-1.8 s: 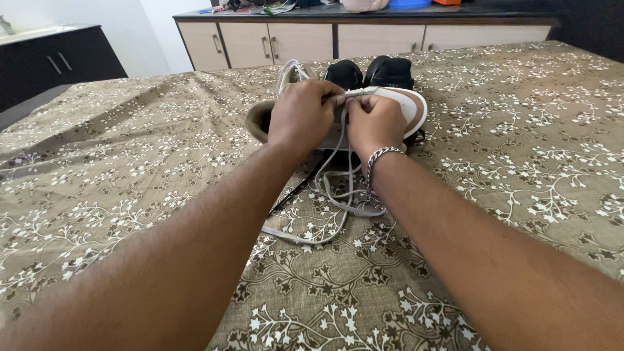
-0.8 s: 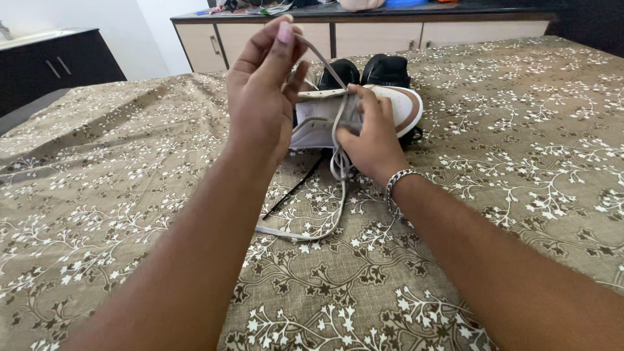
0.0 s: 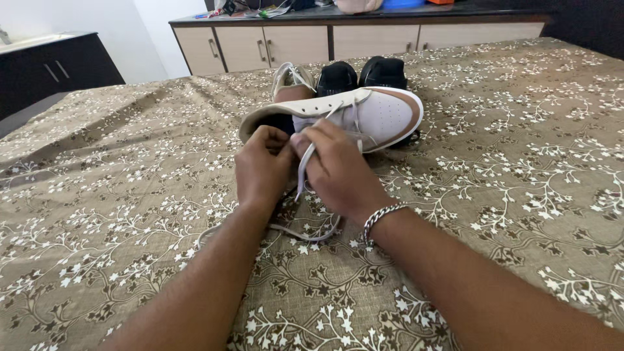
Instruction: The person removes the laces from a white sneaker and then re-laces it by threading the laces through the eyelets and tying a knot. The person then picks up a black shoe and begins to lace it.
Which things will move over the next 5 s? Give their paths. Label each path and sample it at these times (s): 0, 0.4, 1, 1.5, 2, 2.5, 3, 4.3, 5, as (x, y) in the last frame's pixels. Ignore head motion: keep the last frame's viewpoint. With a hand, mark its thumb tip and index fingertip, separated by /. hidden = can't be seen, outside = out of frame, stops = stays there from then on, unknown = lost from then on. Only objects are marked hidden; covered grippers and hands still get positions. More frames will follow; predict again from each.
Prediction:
white shoelace: (306, 161) (298, 151) (322, 163) (334, 164) (251, 107) (227, 128) (350, 168) (352, 119) (349, 109)
left hand: (291, 144)/(284, 143) (292, 135)/(280, 138) (315, 167)/(318, 169) (340, 182)/(326, 174) (168, 129)/(189, 124) (111, 136)/(146, 136) (231, 138)/(189, 123) (348, 128)/(344, 119) (353, 123)/(336, 126)
right hand: (299, 142)/(300, 146) (262, 245)/(244, 230) (325, 159)/(327, 141) (354, 143)/(359, 107) (329, 153)/(364, 99) (335, 148)/(365, 107) (381, 110)/(376, 123) (363, 121)/(370, 125) (361, 124)/(369, 122)

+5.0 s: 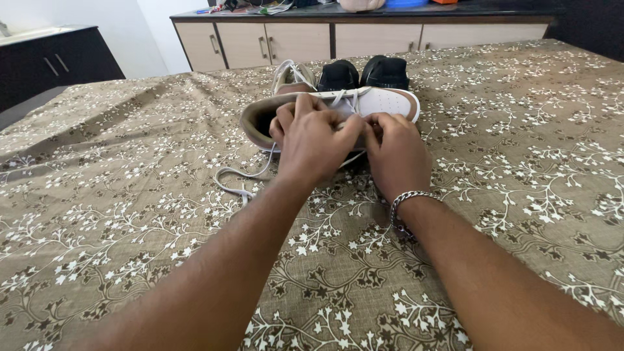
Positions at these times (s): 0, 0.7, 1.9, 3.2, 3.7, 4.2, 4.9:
white sneaker with tan trim: (336, 109) (329, 121) stops
white shoelace: (351, 109) (130, 130) (338, 166) (350, 168) (350, 135) (327, 151) (348, 168)
left hand: (355, 123)/(338, 126) outside/(56, 107) (199, 87)/(222, 106) (308, 138)/(314, 149) (323, 138)/(328, 138) (306, 157)/(304, 149) (316, 142)/(297, 123)
right hand: (363, 125)/(371, 123) (357, 122)/(378, 119) (348, 154)/(318, 150) (431, 84)/(416, 74) (395, 98)/(379, 118) (339, 141)/(340, 154) (347, 123)/(338, 128)

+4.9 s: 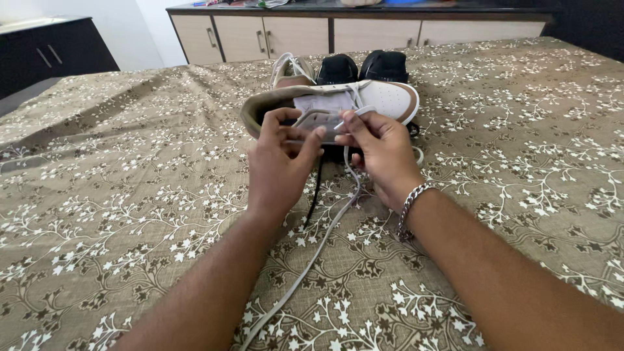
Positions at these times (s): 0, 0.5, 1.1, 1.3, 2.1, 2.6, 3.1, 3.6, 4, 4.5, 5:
white shoelace: (349, 161) (349, 158) (348, 164) (347, 164) (353, 175) (352, 197) (316, 167) (333, 160) (328, 149) (340, 167) (323, 101)
left hand: (318, 135)/(299, 116) (324, 134)/(325, 107) (316, 135)/(325, 131) (317, 135)/(324, 129) (313, 131)/(313, 114) (312, 131)/(310, 110) (307, 131)/(307, 126) (336, 155)/(320, 151) (323, 162)/(314, 169) (321, 182)/(302, 169) (252, 76)/(267, 97)
right hand: (349, 117)/(339, 122) (366, 107)/(360, 103) (337, 121)/(336, 114) (340, 121)/(337, 112) (331, 141)/(344, 143) (333, 140)/(336, 145) outside outside (356, 132)/(362, 101) (351, 166)/(350, 136) (366, 136)/(374, 135)

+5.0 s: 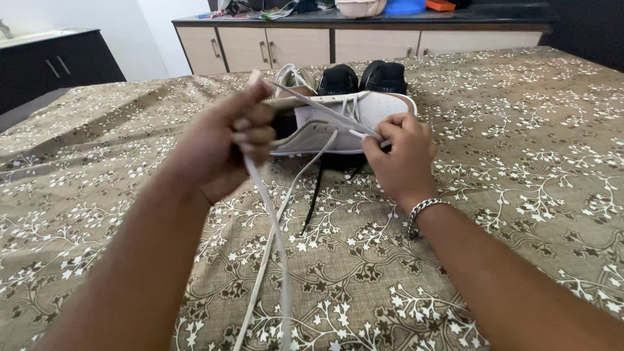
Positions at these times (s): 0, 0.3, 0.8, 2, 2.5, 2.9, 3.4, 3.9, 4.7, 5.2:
white shoelace: (322, 109) (308, 125) (347, 131) (323, 149) (320, 159) (326, 147) (325, 152) (325, 156) (329, 152) (334, 145)
left hand: (254, 87)/(269, 105) (245, 82)/(261, 107) (323, 138)/(314, 138) (308, 159)/(307, 150) (311, 155)/(305, 140) (309, 120)/(305, 114) (324, 98)/(321, 74) (326, 97)/(314, 78) (327, 87)/(326, 88) (313, 44)/(326, 45)
right hand: (364, 142)/(372, 141) (345, 155)/(364, 113) (386, 131)/(376, 146) (328, 165)/(326, 135) (325, 163)/(323, 147) (336, 140)/(337, 134) (340, 106)/(349, 102) (336, 105)/(349, 108) (332, 115)/(346, 94) (327, 110)/(341, 89)

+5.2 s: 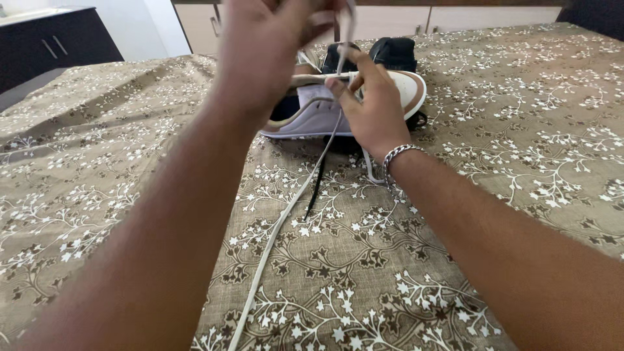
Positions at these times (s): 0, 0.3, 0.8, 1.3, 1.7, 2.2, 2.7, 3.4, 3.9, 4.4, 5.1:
white shoelace: (336, 127) (331, 116) (284, 132) (300, 135) (315, 138) (334, 128) (380, 107) (325, 125) (314, 139) (330, 128) (340, 141)
left hand: (314, 11)/(329, 13) (303, 123)/(291, 103) (285, 121)/(284, 119) (280, 130)/(274, 111) (294, 133)/(283, 105) (305, 121)/(292, 113) (317, 139)/(315, 145) (298, 129)/(298, 140) (297, 131)/(303, 122) (295, 131)/(300, 125) (311, 136)/(311, 122)
right hand: (329, 89)/(344, 67) (342, 79)/(337, 89) (198, 266)/(187, 263) unknown

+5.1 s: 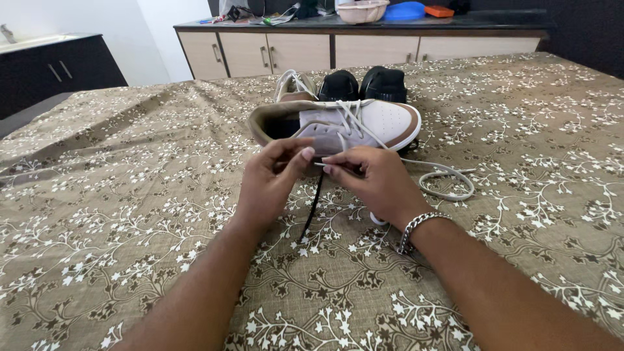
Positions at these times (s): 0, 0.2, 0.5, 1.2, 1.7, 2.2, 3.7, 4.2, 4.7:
white shoelace: (336, 161) (347, 150) (344, 154) (340, 162) (332, 114) (332, 112) (359, 135) (345, 141) (341, 164)
left hand: (309, 157)/(309, 144) (300, 149)/(288, 115) (301, 153)/(296, 128) (313, 125)/(296, 106) (317, 112)/(314, 106) (317, 106)/(316, 106) (317, 181)/(307, 171) (310, 154)/(315, 153) (316, 171)/(324, 157)
right hand: (329, 173)/(327, 162) (332, 182)/(326, 168) (335, 194)/(333, 184) (334, 124)/(334, 119) (328, 119)/(343, 131) (324, 119)/(334, 129) (364, 169)/(373, 167) (383, 83)/(371, 93) (347, 175)/(350, 132)

